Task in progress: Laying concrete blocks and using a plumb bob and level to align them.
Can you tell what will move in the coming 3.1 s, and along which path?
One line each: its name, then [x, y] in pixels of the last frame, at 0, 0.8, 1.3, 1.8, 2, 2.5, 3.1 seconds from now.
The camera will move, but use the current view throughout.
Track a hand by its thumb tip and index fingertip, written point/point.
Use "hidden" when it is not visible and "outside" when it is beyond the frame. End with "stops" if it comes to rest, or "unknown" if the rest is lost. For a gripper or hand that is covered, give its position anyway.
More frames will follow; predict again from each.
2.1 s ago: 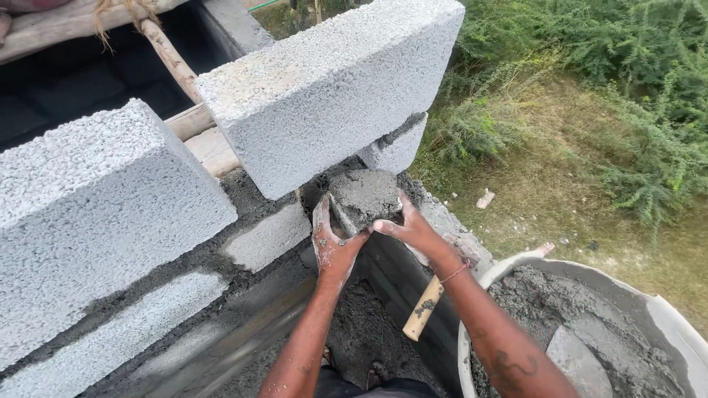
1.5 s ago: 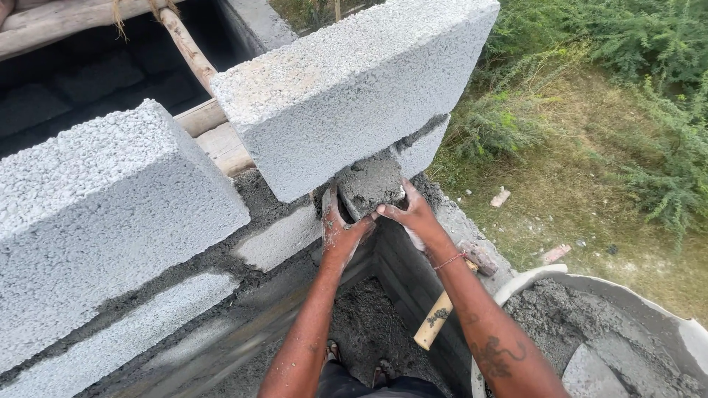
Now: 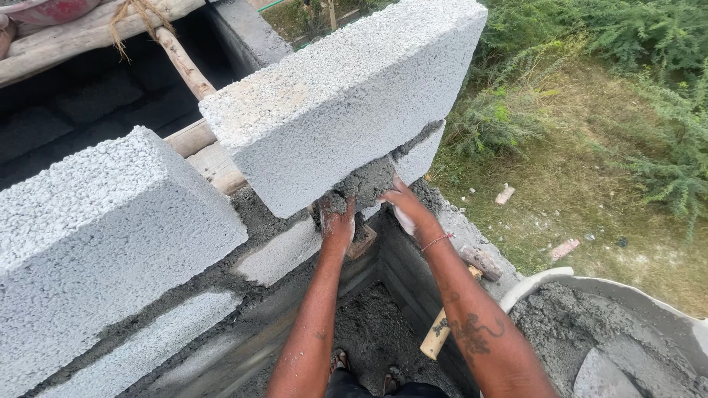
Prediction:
left hand: [353, 200]/[335, 197] [353, 199]/[324, 202] [356, 197]/[325, 209] [355, 196]/[325, 209] [345, 198]/[341, 197] [344, 193]/[338, 193] [345, 190]/[338, 188]
right hand: [381, 195]/[395, 176] [379, 186]/[385, 170] [379, 184]/[395, 171] [380, 189]/[389, 176] [386, 185]/[398, 170] [386, 180]/[393, 169] [378, 190]/[376, 171]

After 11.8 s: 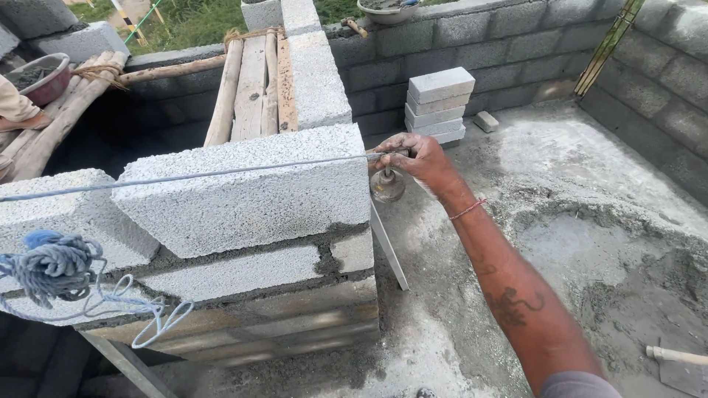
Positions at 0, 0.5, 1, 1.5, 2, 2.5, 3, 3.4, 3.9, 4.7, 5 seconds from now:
metal plumb bob with blue string: [387, 186] [384, 196] [384, 224] [383, 222] [383, 227] [386, 220] [381, 218] [380, 216] [376, 220] stops
right hand: [384, 159]/[381, 154] [380, 164]/[373, 157] [377, 164]/[370, 158] [376, 163]/[369, 162] [379, 160]/[375, 160] [379, 159]/[376, 159] [378, 160]/[372, 155] [378, 161]/[373, 154] [374, 163]/[370, 155] stops

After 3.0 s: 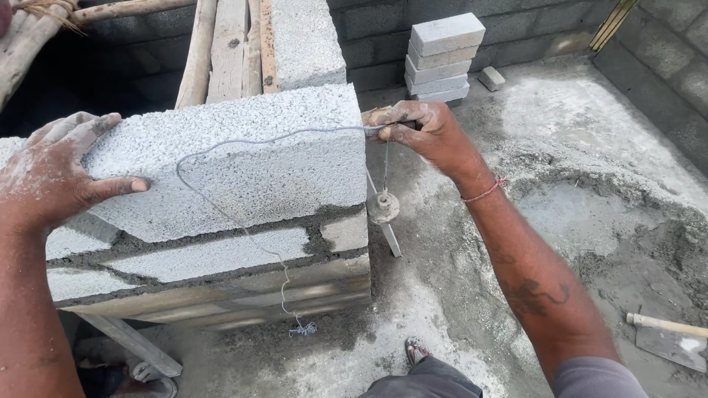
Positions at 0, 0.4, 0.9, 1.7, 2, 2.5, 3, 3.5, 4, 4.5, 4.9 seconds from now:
metal plumb bob with blue string: [383, 207] [382, 204] [377, 208] [382, 209] [379, 210] [367, 217] [332, 259] [278, 273] [272, 260] [295, 236] [295, 233]
left hand: [151, 201]/[104, 126] [152, 197]/[105, 124] [144, 199]/[104, 129] [140, 198]/[104, 130] [147, 193]/[100, 123] [247, 186]/[220, 127] [164, 192]/[163, 188] [102, 221]/[105, 214] [122, 187]/[121, 171] [236, 121]/[236, 104] [245, 172]/[257, 97]
right hand: [383, 136]/[375, 129] [383, 137]/[377, 128] [378, 138]/[373, 129] [380, 138]/[375, 134] [376, 139]/[372, 134] [372, 143]/[367, 133] [355, 156]/[355, 149] [321, 161]/[320, 155] [318, 161]/[317, 154] [319, 162]/[318, 155] [330, 163]/[328, 155]

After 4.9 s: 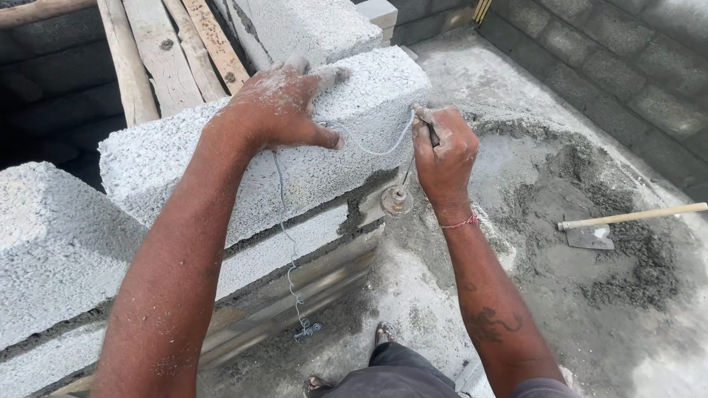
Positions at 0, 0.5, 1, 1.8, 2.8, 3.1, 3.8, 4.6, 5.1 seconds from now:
left hand: [341, 150]/[329, 72] [335, 151]/[349, 87] [334, 151]/[349, 93] [335, 149]/[340, 88] [333, 152]/[345, 90] [337, 152]/[354, 87] [340, 150]/[352, 84] [339, 148]/[352, 86] [340, 146]/[343, 82]

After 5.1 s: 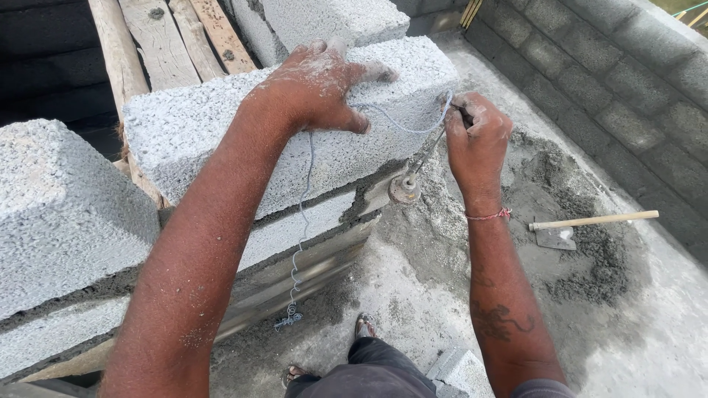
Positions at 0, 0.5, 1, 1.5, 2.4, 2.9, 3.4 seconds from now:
metal plumb bob with blue string: [405, 188] [403, 188] [404, 189] [406, 190] [368, 255] [273, 314] outside
left hand: [368, 133]/[374, 68] [364, 133]/[381, 70] [367, 133]/[379, 65] [370, 132]/[379, 63] [366, 345]/[368, 342] [307, 340]/[291, 309] outside/[161, 364]
right hand: [454, 108]/[451, 106] [452, 106]/[448, 106] [454, 110]/[450, 110] [457, 108]/[451, 110] [410, 153]/[420, 153] [326, 209]/[316, 234] [85, 364]/[85, 382]

